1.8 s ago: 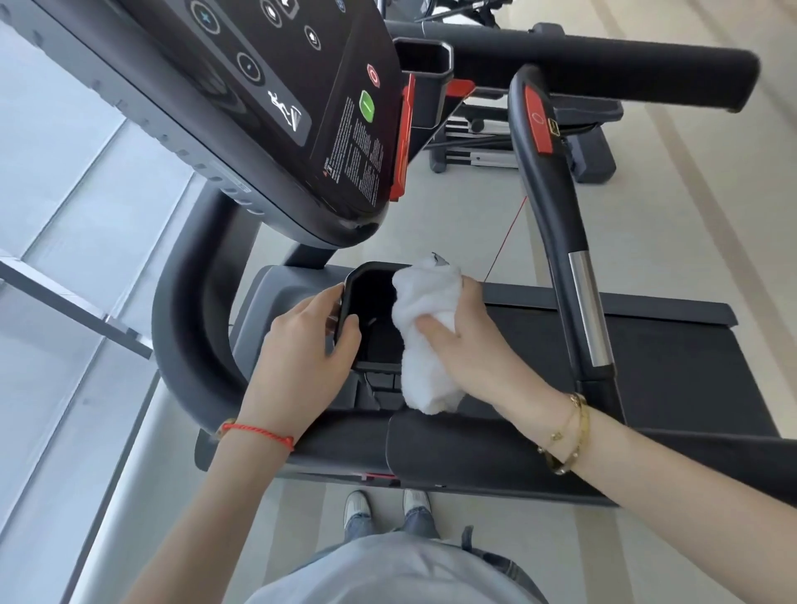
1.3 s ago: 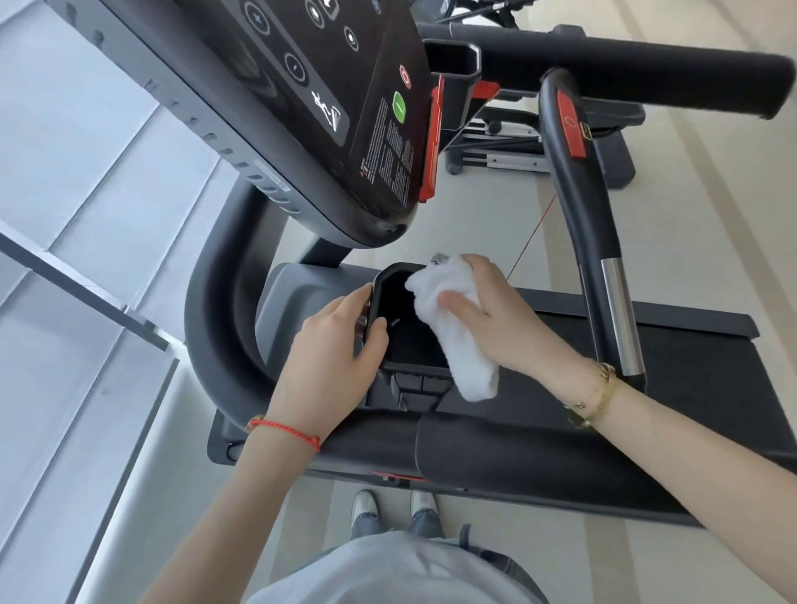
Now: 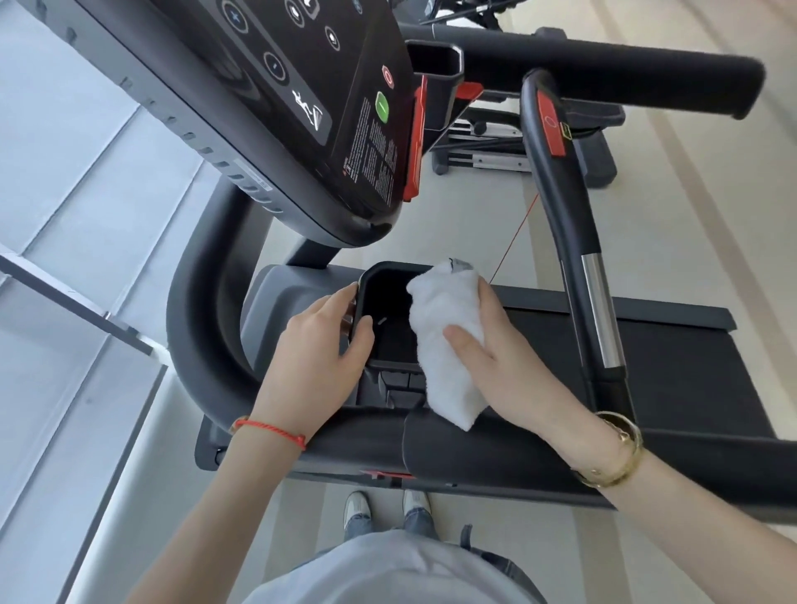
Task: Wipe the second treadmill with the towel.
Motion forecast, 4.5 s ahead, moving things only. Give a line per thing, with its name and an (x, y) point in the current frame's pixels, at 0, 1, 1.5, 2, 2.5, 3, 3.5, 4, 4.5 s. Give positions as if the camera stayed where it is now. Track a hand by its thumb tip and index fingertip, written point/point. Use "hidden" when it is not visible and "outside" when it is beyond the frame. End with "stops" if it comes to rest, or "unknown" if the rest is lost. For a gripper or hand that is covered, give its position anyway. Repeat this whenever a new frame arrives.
white towel: (447, 339) (424, 369) (429, 371) (445, 329) (445, 314) (424, 308) (415, 304) (442, 317) (457, 341)
left hand: (368, 317)/(367, 284) (336, 296)/(365, 290) (342, 302)/(364, 289) (365, 319)/(364, 288) (368, 325)/(360, 286) (367, 325)/(360, 284) (365, 325)/(357, 284) (366, 324)/(358, 284) (367, 332)/(362, 291)
right hand: (446, 322)/(456, 270) (421, 382)/(454, 380) (424, 384)/(440, 378) (437, 300)/(454, 246) (426, 284)/(421, 263) (409, 289)/(394, 251) (395, 280)/(390, 255) (428, 281)/(428, 254) (446, 333)/(468, 310)

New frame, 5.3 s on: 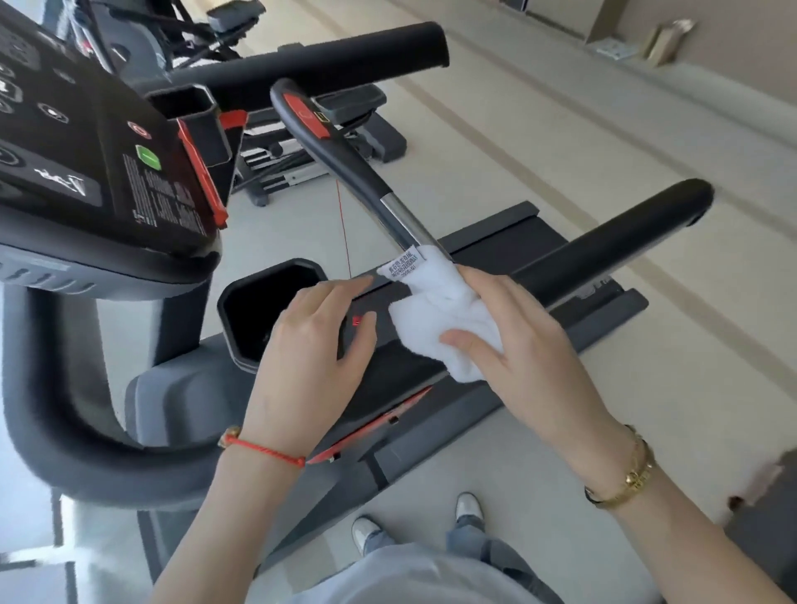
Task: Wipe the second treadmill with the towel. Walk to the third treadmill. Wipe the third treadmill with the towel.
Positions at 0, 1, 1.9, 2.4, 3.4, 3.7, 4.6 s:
white towel: (440, 311) outside outside outside outside outside outside
left hand: (365, 318)/(368, 282) outside outside outside outside outside outside
right hand: (448, 334)/(454, 277) outside outside outside outside outside outside

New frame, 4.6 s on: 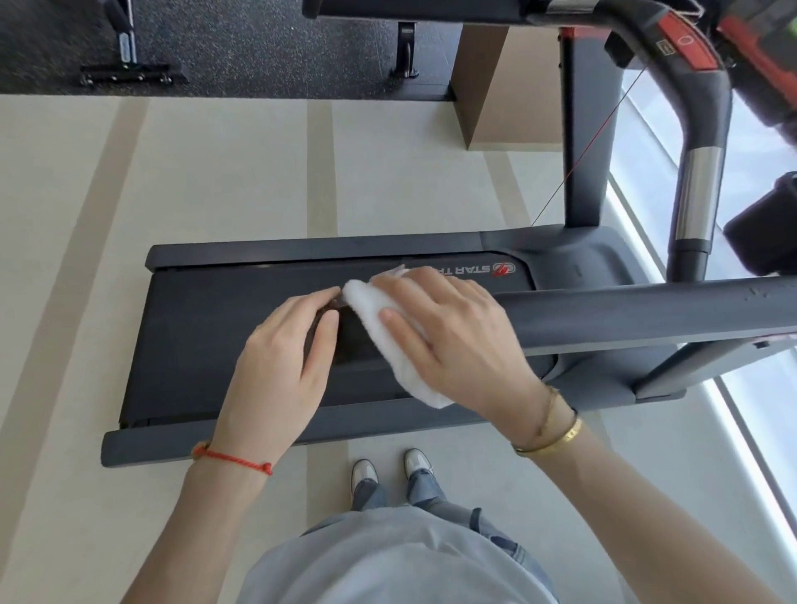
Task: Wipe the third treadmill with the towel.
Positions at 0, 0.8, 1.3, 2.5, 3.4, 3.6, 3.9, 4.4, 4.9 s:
white towel: (394, 338) (391, 342) (421, 338) (717, 311) (754, 315) (774, 311) (720, 314) (618, 325) (488, 331)
left hand: (329, 315)/(341, 294) (323, 322)/(340, 309) (339, 321)/(347, 299) (652, 293)/(641, 288) (674, 280)/(652, 291) (671, 282)/(651, 292) (656, 292)/(645, 289) (518, 303)/(512, 296) (395, 309)/(393, 299)
right hand: (392, 302)/(378, 283) (378, 295)/(375, 297) (409, 283)/(423, 302) (735, 287)/(704, 273) (785, 280)/(747, 281) outside/(764, 281) (744, 281)/(711, 277) (666, 285)/(583, 275) (513, 295)/(473, 297)

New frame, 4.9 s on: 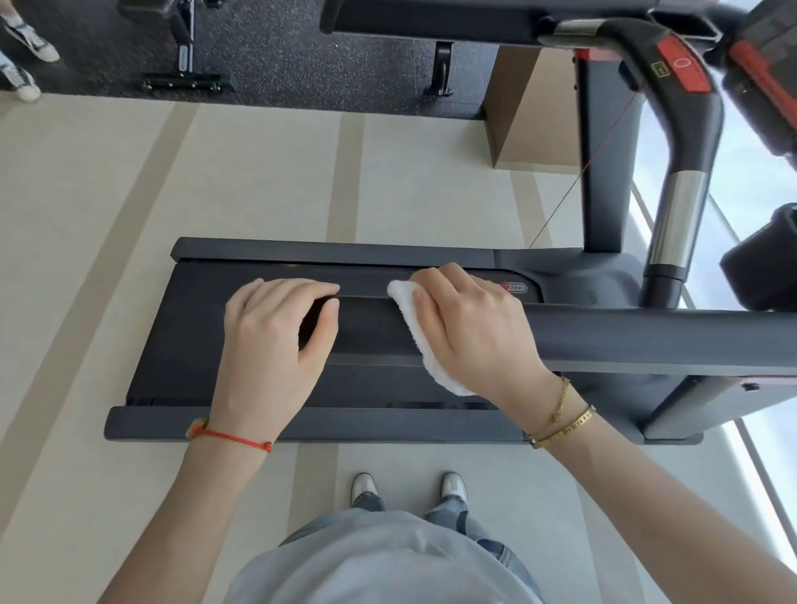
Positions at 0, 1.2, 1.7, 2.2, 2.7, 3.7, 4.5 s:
white towel: (425, 336) (393, 335) (531, 337) (710, 341) outside outside outside
left hand: (326, 303)/(332, 295) (308, 307)/(322, 293) (470, 309)/(475, 304) (677, 309)/(665, 310) (770, 313)/(755, 322) outside outside/(780, 211)
right hand: (448, 301)/(417, 301) (402, 292)/(401, 295) (558, 301)/(543, 307) (747, 310)/(710, 313) outside outside outside/(784, 201)

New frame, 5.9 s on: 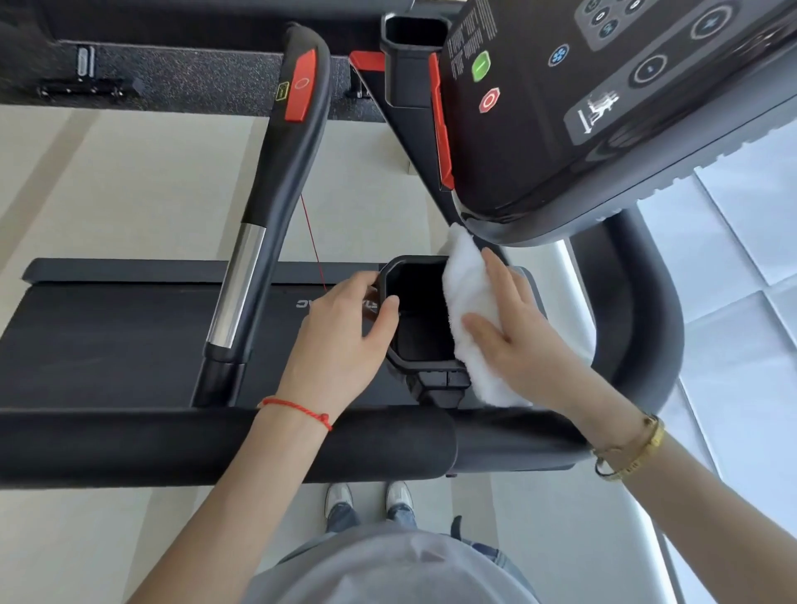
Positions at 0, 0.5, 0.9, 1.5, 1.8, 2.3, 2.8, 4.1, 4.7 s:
white towel: (474, 318) (483, 325) (481, 327) (435, 304) (446, 303) (495, 342) (434, 377) (473, 322) (465, 316)
left hand: (393, 295)/(392, 279) (393, 295)/(394, 281) (393, 294)/(392, 279) (393, 295)/(387, 286) (394, 294)/(390, 275) (394, 294)/(394, 279) (369, 282)/(371, 315) (381, 283)/(395, 286) (381, 285)/(396, 280)
right hand: (469, 312)/(486, 246) (467, 304)/(491, 300) (470, 316)/(488, 301) (407, 283)/(400, 249) (441, 293)/(422, 238) (504, 344)/(500, 283) (405, 358)/(424, 356) (469, 291)/(483, 259) (459, 290)/(454, 245)

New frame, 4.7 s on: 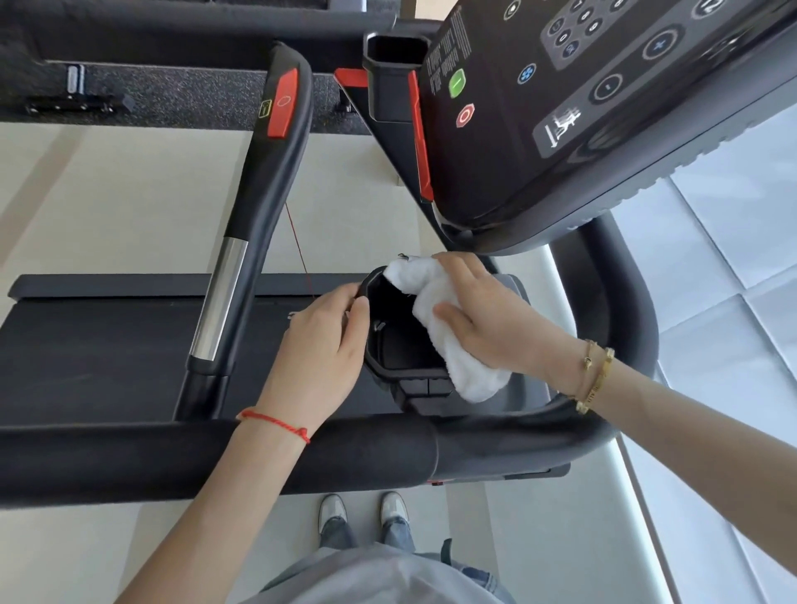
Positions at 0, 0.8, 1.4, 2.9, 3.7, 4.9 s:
white towel: (446, 324) (436, 315) (455, 338) (418, 348) (463, 327) (443, 305)
left hand: (361, 296)/(377, 291) (363, 300)/(372, 289) (364, 302)/(376, 287) (362, 304)/(369, 275) (366, 309)/(372, 276) (375, 318)/(366, 279)
right hand: (439, 299)/(433, 255) (425, 292)/(407, 258) (464, 339)/(477, 278) (455, 387)/(438, 330) (451, 326)/(445, 266) (437, 294)/(418, 248)

